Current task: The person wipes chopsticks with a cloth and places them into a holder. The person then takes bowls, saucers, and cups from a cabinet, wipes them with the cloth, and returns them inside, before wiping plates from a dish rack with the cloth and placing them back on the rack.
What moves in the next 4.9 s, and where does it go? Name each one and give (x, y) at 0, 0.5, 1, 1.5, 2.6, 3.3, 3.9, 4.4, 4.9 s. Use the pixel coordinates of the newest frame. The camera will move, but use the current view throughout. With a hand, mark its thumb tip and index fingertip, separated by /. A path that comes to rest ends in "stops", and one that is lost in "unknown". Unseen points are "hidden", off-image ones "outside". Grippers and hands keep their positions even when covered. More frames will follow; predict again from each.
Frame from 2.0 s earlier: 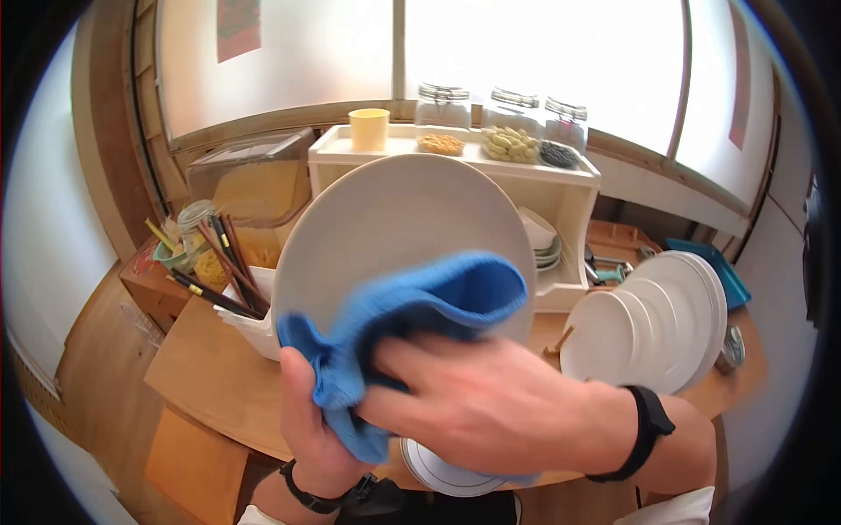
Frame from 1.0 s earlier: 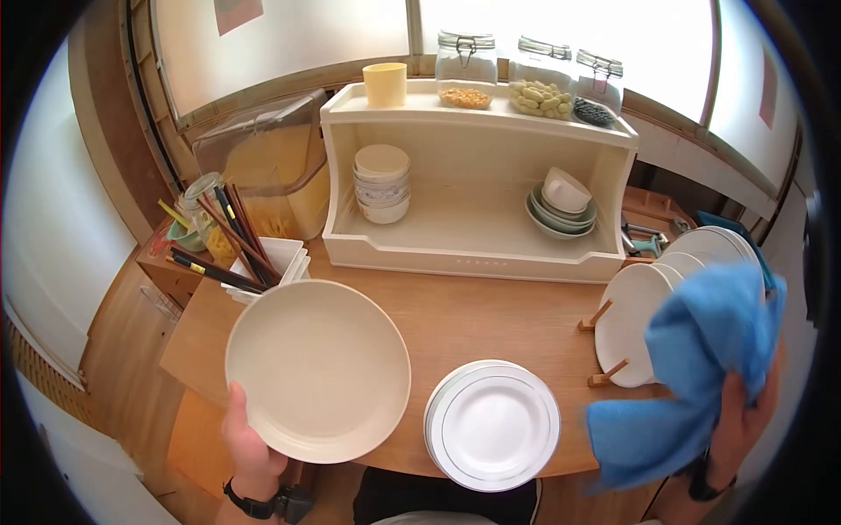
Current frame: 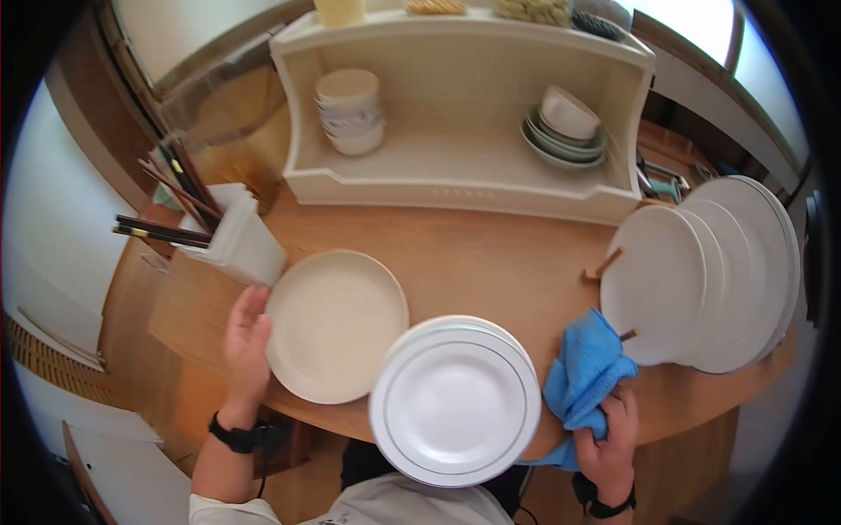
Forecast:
blue cloth: (586, 378) (603, 399) (574, 399) (580, 411) (588, 506) (616, 395) outside (529, 520) (520, 517)
white plate with silver rim lines: (455, 407) (458, 405) (449, 403) (515, 501) outside (432, 413) (357, 472) (396, 524) (419, 471)
left hand: (262, 317)/(257, 291) (388, 431)/(369, 369) (385, 403)/(373, 360) outside outside (394, 472)/(449, 333) outside/(186, 405) outside/(264, 396) outside/(345, 425)
right hand: (585, 422)/(594, 397) (610, 446)/(625, 398) (551, 449)/(582, 392) (545, 447)/(553, 384) (535, 422)/(531, 365) (557, 507)/(683, 279) outside/(450, 448) (521, 502)/(539, 401) (561, 474)/(571, 372)

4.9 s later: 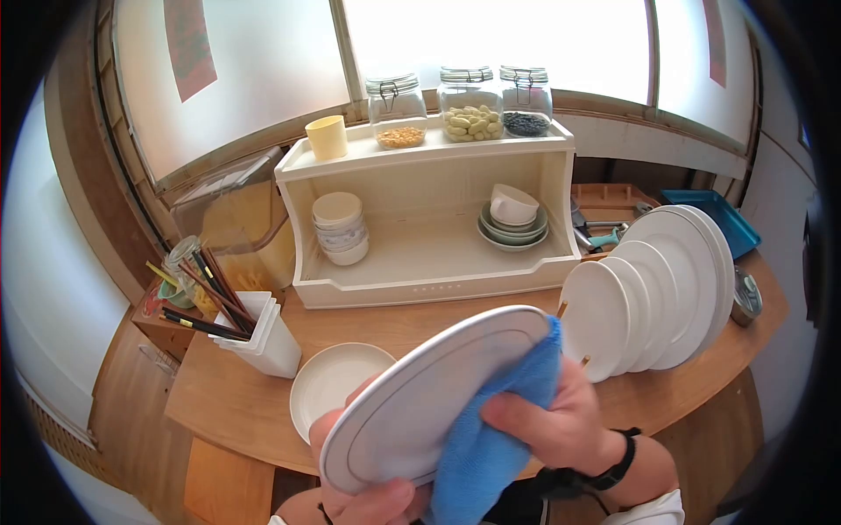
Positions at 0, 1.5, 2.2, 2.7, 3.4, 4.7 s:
blue cloth: (489, 433) (584, 419) (580, 437) (573, 438) (557, 447) (486, 409)
white plate with silver rim lines: (431, 402) (314, 381) (345, 402) stops
light blue saucer: (454, 433) (454, 433) (454, 433) (454, 433) (447, 431) (567, 459)
left hand: (397, 468)/(397, 389) (271, 402)/(278, 401) (313, 401)/(304, 388) (323, 403)/(308, 378) (407, 425)/(403, 398) outside/(450, 487)
right hand: (498, 401)/(489, 356) (597, 369)/(612, 322) (613, 432)/(607, 382) (596, 432)/(590, 393) (575, 444)/(572, 411) (555, 451)/(567, 395)

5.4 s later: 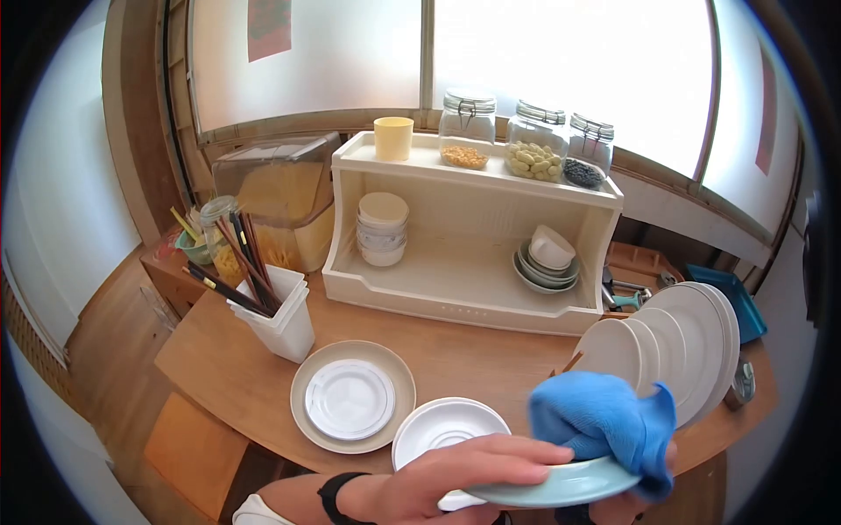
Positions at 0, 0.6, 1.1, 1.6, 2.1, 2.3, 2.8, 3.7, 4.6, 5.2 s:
blue cloth: (605, 423) (584, 446) (481, 449) (558, 427) (549, 418) (601, 425) (596, 434) (543, 439) (575, 447) (572, 472)
light blue saucer: (559, 483) (546, 502) (562, 502) (554, 469) (556, 457) (546, 484) (552, 498) (539, 472) (578, 502) (346, 384)
left hand: (497, 501)/(544, 479) (508, 502)/(560, 472) (496, 517)/(533, 483) (494, 497)/(521, 449) (480, 477)/(504, 428) (488, 478)/(540, 454) (495, 489)/(539, 470) (481, 493)/(506, 456) outside/(513, 490) (309, 372)/(306, 347)
right hand: (643, 464)/(622, 452) (532, 403)/(491, 396) (481, 455)/(450, 402) (600, 484)/(619, 415) (612, 485)/(627, 402) (616, 474)/(616, 396) (608, 457)/(615, 393) (592, 466)/(605, 397) (577, 472)/(597, 400) (605, 479)/(614, 423)

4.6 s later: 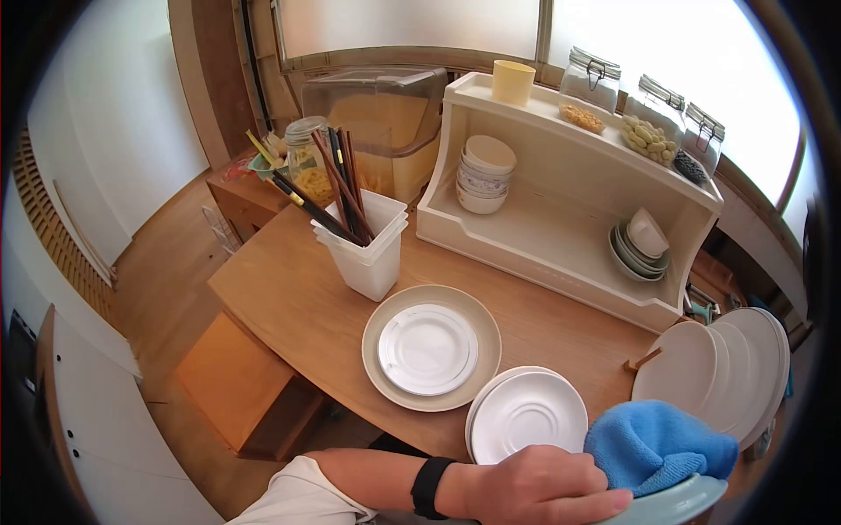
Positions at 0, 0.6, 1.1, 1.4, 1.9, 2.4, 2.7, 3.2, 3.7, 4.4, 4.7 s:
blue cloth: (657, 446) (643, 473) (628, 477) (627, 476) (624, 477) (622, 479) (608, 478) (607, 474) (639, 421) (623, 419) (621, 406)
light blue saucer: (657, 504) (444, 335) (422, 337) (427, 341) stops
white saucer: (530, 425) (530, 425) (530, 425) (530, 425) (530, 425) (530, 425) (531, 431) (536, 417) (579, 440) (573, 467) (607, 480)
left hand: outside/(627, 482) (408, 315)/(404, 285) (395, 316)/(395, 298) (401, 319)/(402, 302) (406, 327)/(389, 304) (430, 341)/(416, 317) (508, 409)/(493, 377) (502, 390)/(504, 372) (521, 447)/(552, 417) (548, 480)/(597, 440) (564, 504)/(619, 444)
right hand: (657, 473)/(684, 402) (673, 486)/(687, 430) (652, 486)/(670, 440) (652, 485)/(667, 445) (648, 485)/(660, 448) (646, 485)/(657, 452) (631, 490)/(650, 459) (630, 480)/(646, 441) (634, 449)/(660, 394) (651, 482)/(672, 391) (612, 481)/(630, 425)

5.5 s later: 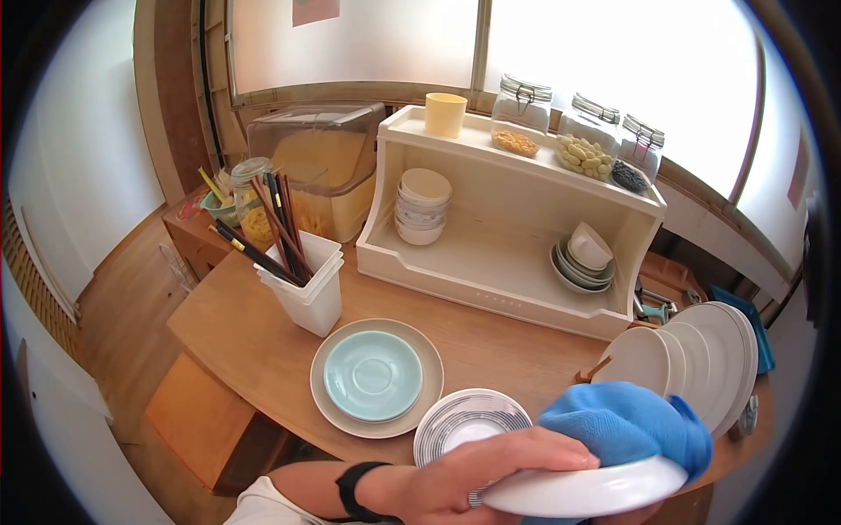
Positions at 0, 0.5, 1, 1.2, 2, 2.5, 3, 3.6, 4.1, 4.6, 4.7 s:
blue cloth: (624, 430) (606, 433) (588, 426) (625, 441) (597, 441) (633, 428) (613, 439) (599, 424) (576, 458) (600, 445) (632, 425)
white saucer: (585, 488) (581, 478) (589, 484) (572, 495) (563, 484) (559, 482) (528, 484) (525, 504) (521, 499) (516, 413) (503, 393)
left hand: (524, 513)/(580, 461) (512, 499)/(561, 461) (513, 521)/(560, 471) (526, 506)/(583, 462) (492, 487)/(531, 446) (532, 491)/(555, 454) (509, 484)/(494, 483) outside (468, 494)/(496, 429) (442, 393)/(479, 378) (435, 384)/(470, 368)
right hand: (618, 434)/(627, 437) (638, 474)/(617, 427) (638, 463)/(610, 400) (658, 452)/(636, 387) (625, 468)/(612, 416) (648, 488)/(650, 425) (615, 416)/(589, 400) (646, 347)/(602, 315) (546, 438)/(543, 403) (621, 442)/(623, 388) (666, 433)/(663, 383)

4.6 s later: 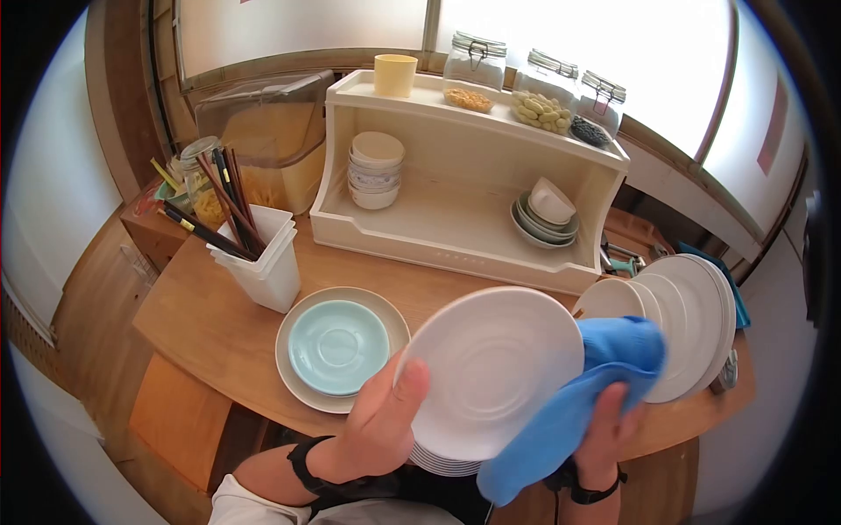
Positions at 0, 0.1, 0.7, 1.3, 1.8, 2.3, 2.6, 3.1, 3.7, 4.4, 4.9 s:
blue cloth: (585, 400) (616, 377) (482, 401) (579, 434) (549, 446) (542, 440) (541, 443) (542, 440) (523, 433) (518, 441) (492, 410)
white saucer: (490, 371) (474, 352) (489, 368) (316, 323) (331, 336) (333, 336) (337, 343) stops
black-striped white plate: (453, 433) (453, 433) (453, 433) (453, 433) (453, 433) (453, 433) (453, 433) (453, 433) (470, 399) (459, 381) (471, 442)
left hand: (408, 356)/(446, 337) (400, 347)/(436, 328) (412, 382)/(447, 343) (264, 297)/(289, 290) (293, 302)/(309, 299) (304, 310)/(309, 310) (309, 318)/(304, 307) (310, 321)/(302, 298) (426, 407)/(403, 367) (402, 381)/(392, 361) (447, 453)/(467, 435)
right hand: (608, 395)/(602, 339) (654, 384)/(644, 332) (487, 439)/(454, 414) (619, 431)/(639, 406) (573, 440)/(583, 422) (560, 435)/(570, 421) (559, 435)/(569, 421) (558, 435)/(568, 420) (537, 429)/(535, 397) (537, 437)/(542, 410) (516, 456)/(534, 403)

